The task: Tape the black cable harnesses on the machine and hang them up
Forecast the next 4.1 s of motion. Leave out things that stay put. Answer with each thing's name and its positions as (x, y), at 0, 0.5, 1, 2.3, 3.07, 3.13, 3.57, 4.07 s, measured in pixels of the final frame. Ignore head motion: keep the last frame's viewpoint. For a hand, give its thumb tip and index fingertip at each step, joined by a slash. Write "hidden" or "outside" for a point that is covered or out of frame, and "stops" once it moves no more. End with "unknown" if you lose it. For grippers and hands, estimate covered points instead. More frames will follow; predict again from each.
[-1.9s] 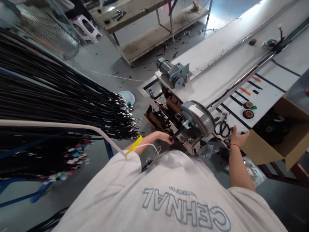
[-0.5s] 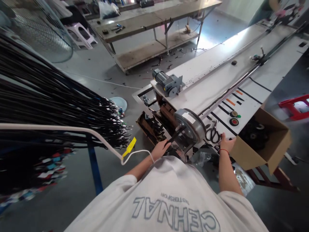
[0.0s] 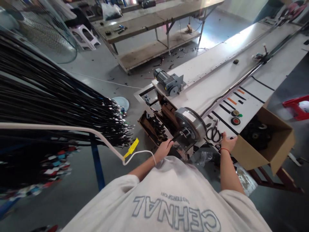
black cable harness: (207, 111) (207, 110) (209, 109) (211, 109) (209, 106) (209, 106) (208, 110) (212, 107)
left hand: (173, 141)/(173, 145) (174, 139)/(173, 143) (178, 138)/(176, 141) (171, 144)/(169, 150) (169, 142)/(168, 147) (170, 141)/(169, 145) (177, 136)/(179, 143) (183, 128)/(182, 134)
right hand: (224, 133)/(236, 136) (224, 133)/(236, 137) (224, 133)/(235, 136) (224, 132)/(237, 136) (224, 132)/(236, 136) (224, 132)/(236, 136) (226, 129)/(239, 128) (181, 100)/(183, 103)

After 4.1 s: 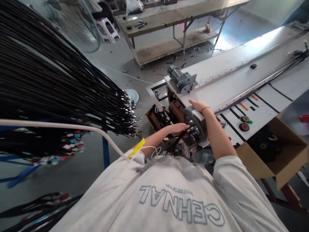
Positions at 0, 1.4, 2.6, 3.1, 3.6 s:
black cable harness: (222, 110) (212, 108) (178, 136) (183, 136) (178, 136)
black-handled scissors: hidden (221, 138) (218, 145) stops
left hand: (190, 127)/(188, 132) (184, 121)/(177, 126) (139, 137)/(142, 134) (177, 139)/(171, 145) (167, 149)/(167, 146)
right hand: (192, 99)/(193, 102) (220, 138)/(221, 143) (163, 142)/(163, 141) (161, 146)/(160, 147) (171, 135)/(171, 135)

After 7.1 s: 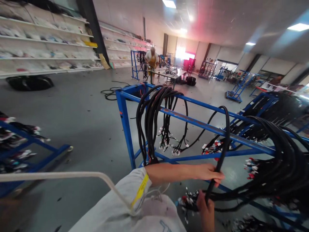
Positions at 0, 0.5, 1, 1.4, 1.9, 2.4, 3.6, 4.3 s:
black cable harness: (224, 148) (211, 150) outside hidden hidden hidden hidden hidden
left hand: (233, 181)/(218, 184) (215, 143)/(207, 153) unknown

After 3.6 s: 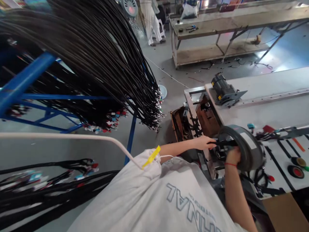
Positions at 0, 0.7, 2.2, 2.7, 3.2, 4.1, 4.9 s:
black cable harness: (227, 143) (222, 144) hidden hidden hidden (209, 150) (212, 151)
dark sliding clamp arm: (292, 133) (292, 133) outside (277, 138) (289, 139) stops

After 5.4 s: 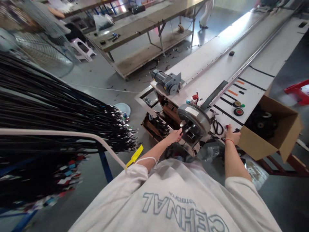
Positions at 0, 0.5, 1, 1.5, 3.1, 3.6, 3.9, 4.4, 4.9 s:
black cable harness: (184, 128) (182, 133) (179, 138) (182, 133) (180, 134) (186, 130) (184, 127) (178, 137) (182, 133)

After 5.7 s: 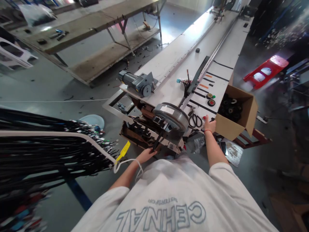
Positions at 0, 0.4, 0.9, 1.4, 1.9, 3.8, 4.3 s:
black cable harness: (159, 139) (159, 139) (162, 137) (161, 136) (161, 133) (163, 128) (164, 126)
left hand: (158, 152)/(155, 154) (152, 156)/(150, 160) (155, 146)/(154, 153) (156, 147)/(157, 151) (161, 136)/(161, 142) (164, 122)/(166, 129) (165, 125)/(161, 127)
right hand: (206, 115)/(211, 120) (205, 116)/(211, 121) (206, 116)/(212, 120) (205, 116)/(211, 120) (206, 116)/(212, 120) (157, 100)/(163, 105) (194, 124)/(196, 120)

